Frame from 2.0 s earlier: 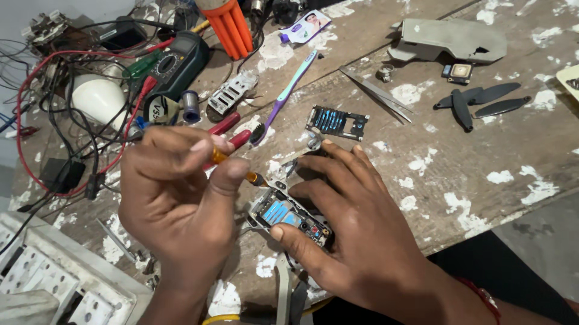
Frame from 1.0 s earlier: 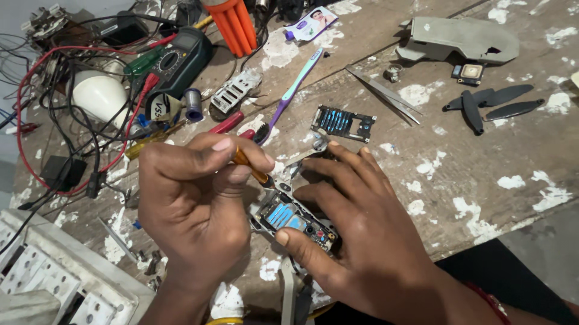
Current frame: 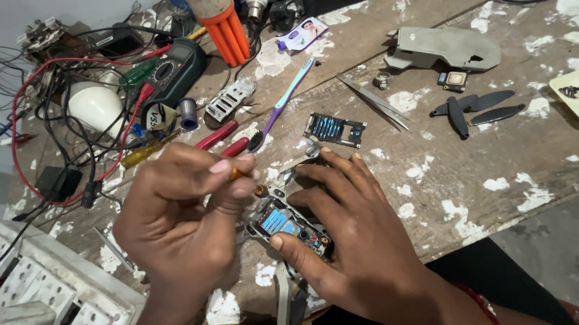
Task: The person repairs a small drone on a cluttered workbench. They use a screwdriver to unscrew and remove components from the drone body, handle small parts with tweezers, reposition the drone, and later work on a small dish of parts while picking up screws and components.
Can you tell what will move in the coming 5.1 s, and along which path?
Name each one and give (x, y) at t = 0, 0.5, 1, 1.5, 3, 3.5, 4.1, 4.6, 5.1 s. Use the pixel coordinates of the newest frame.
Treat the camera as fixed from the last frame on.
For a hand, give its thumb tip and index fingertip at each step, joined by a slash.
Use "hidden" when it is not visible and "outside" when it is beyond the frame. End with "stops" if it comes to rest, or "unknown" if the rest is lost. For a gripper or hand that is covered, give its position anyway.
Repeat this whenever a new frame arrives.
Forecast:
orange precision screwdriver: (242, 177) (244, 176) (238, 184) (240, 177) (228, 173) (240, 177) (244, 168) hidden hidden
opened grey drone body: (288, 227) (287, 231) (284, 230) (284, 230) (287, 231) (288, 228) (277, 254) (277, 254) (262, 255)
left hand: (247, 174)/(222, 183) (232, 170)/(219, 179) (247, 175)/(212, 182) (245, 176)/(225, 189) (214, 165)/(187, 165) (231, 174)/(209, 172) (244, 177)/(243, 170) (258, 193)/(259, 174) (215, 269)/(228, 230)
right hand: (282, 244)/(296, 198) (281, 247)/(298, 200) (279, 246)/(293, 201) (276, 246)/(290, 201) (280, 246)/(297, 202) (280, 244)/(296, 199) (289, 185)/(281, 133) (250, 203)/(216, 189) (252, 226)/(214, 217)

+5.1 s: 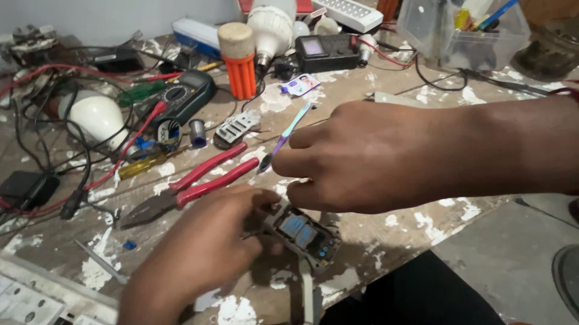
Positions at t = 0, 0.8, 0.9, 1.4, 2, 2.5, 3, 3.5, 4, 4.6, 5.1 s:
orange precision screwdriver: hidden hidden hidden (282, 201) (280, 207) (278, 211) (278, 214) (287, 208) (313, 194) (343, 179) (381, 174)
opened grey drone body: (303, 234) (298, 237) (300, 238) (300, 242) (296, 242) (293, 247) (294, 246) (290, 245) (302, 243) (308, 234) (316, 226)
left hand: (269, 242)/(276, 212) (258, 237)/(264, 228) (261, 237)/(266, 229) (246, 238)/(263, 229) (254, 245)/(259, 238) (249, 247)/(251, 242) (250, 245)/(249, 243) (239, 241)/(249, 239) (268, 239)/(256, 233) (285, 242)/(281, 203) (297, 236)/(294, 192)
right hand: (330, 189)/(300, 183) (309, 188)/(300, 185) (314, 194)/(311, 190) (309, 181)/(277, 179) (309, 197)/(307, 186) (289, 206)/(315, 199) (308, 200)/(287, 199) (284, 204)/(317, 197) (306, 200)/(292, 190) (353, 179)/(354, 182) (383, 181)/(378, 169)

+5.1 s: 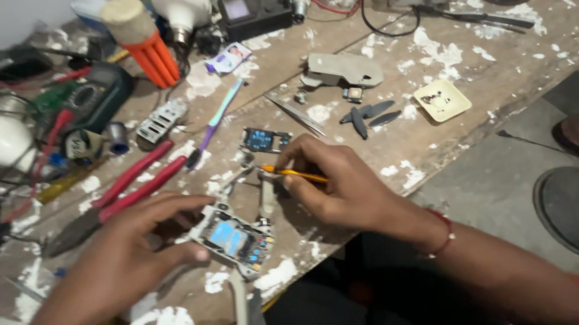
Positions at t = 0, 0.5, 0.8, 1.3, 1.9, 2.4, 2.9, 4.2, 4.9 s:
orange precision screwdriver: (291, 173) (305, 161) (302, 161) (350, 150) (320, 173) (317, 185) (291, 179) outside outside
opened grey drone body: (233, 239) (242, 217) (232, 224) (282, 211) (241, 233) (226, 261) (214, 253) hidden (205, 241)
left hand: (211, 255)/(211, 203) (214, 227)/(196, 176) (235, 243)/(175, 223) (344, 215)/(234, 210) (296, 242)/(202, 251) (270, 301)/(173, 301) (252, 312)/(154, 304) outside outside
right hand: (294, 182)/(288, 168) (306, 169)/(294, 154) (304, 167)/(292, 150) (349, 158)/(338, 142) (322, 181)/(309, 164) (317, 193)/(305, 173) (297, 187)/(289, 166) outside outside

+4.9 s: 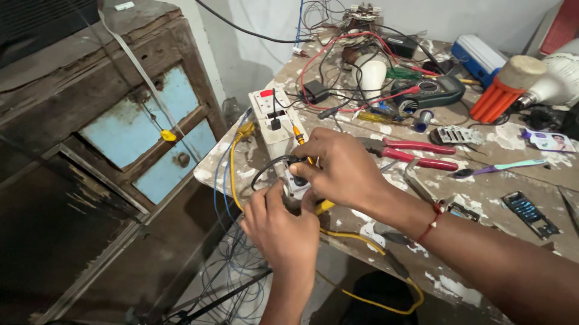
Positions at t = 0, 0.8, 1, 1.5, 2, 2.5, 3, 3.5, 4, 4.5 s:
orange precision screwdriver: (299, 138) (304, 127) (307, 126) (304, 138) (300, 140) (304, 140) (304, 134) (304, 137) (305, 137) (344, 127)
right hand: (296, 172)/(296, 158) (297, 156)/(299, 144) (300, 156)/(301, 146) (296, 167)/(298, 154) (294, 171)/(299, 158) (296, 174)/(302, 163) (298, 172)/(301, 156) (297, 171)/(304, 158) (305, 173)/(304, 161) (353, 154)/(339, 143)

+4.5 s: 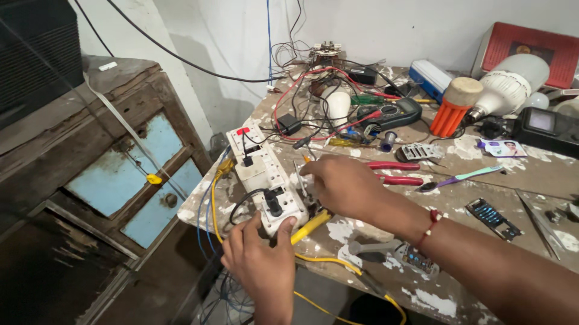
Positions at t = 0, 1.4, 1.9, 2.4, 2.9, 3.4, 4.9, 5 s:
orange precision screwdriver: (307, 160) (269, 144) (319, 150) (383, 157) (461, 177) (471, 196) (446, 194) (445, 191)
opened grey drone body: (419, 257) (419, 257) (419, 257) (419, 257) (419, 257) (419, 257) (421, 228) (421, 228)
left hand: (292, 223)/(260, 216) (293, 214)/(262, 207) (293, 214)/(261, 206) (298, 216)/(258, 205) (400, 216)/(389, 195) (418, 210)/(409, 199) (410, 216)/(409, 198) (409, 215)/(409, 197)
right hand: (317, 183)/(305, 174) (285, 163)/(269, 160) (297, 157)/(278, 149) (377, 164)/(361, 152) (458, 189)/(438, 171) (470, 205)/(454, 193) (447, 210)/(439, 202) (447, 206)/(437, 199)

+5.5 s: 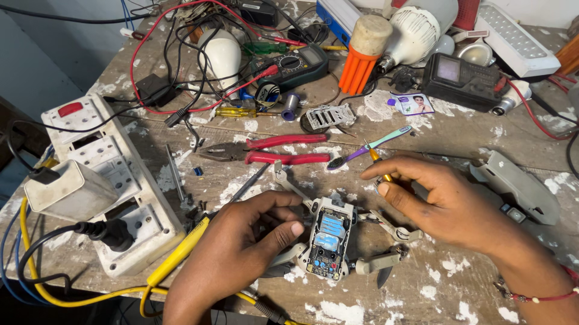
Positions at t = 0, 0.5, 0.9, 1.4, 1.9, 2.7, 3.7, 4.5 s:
orange precision screwdriver: (380, 165) (397, 158) (428, 129) (503, 196) outside outside outside outside
metal tweezers: (443, 179) (443, 179) (443, 179) (443, 179) (462, 196) (527, 178) (536, 197) (550, 199)
left hand: (299, 229)/(298, 208) (290, 217)/(288, 190) (264, 202)/(260, 178) (440, 237)/(422, 202) (545, 205)/(488, 174) outside outside outside
right hand: (386, 193)/(368, 176) (397, 172)/(387, 149) (420, 145)/(420, 122) (508, 204)/(516, 157) outside outside outside outside

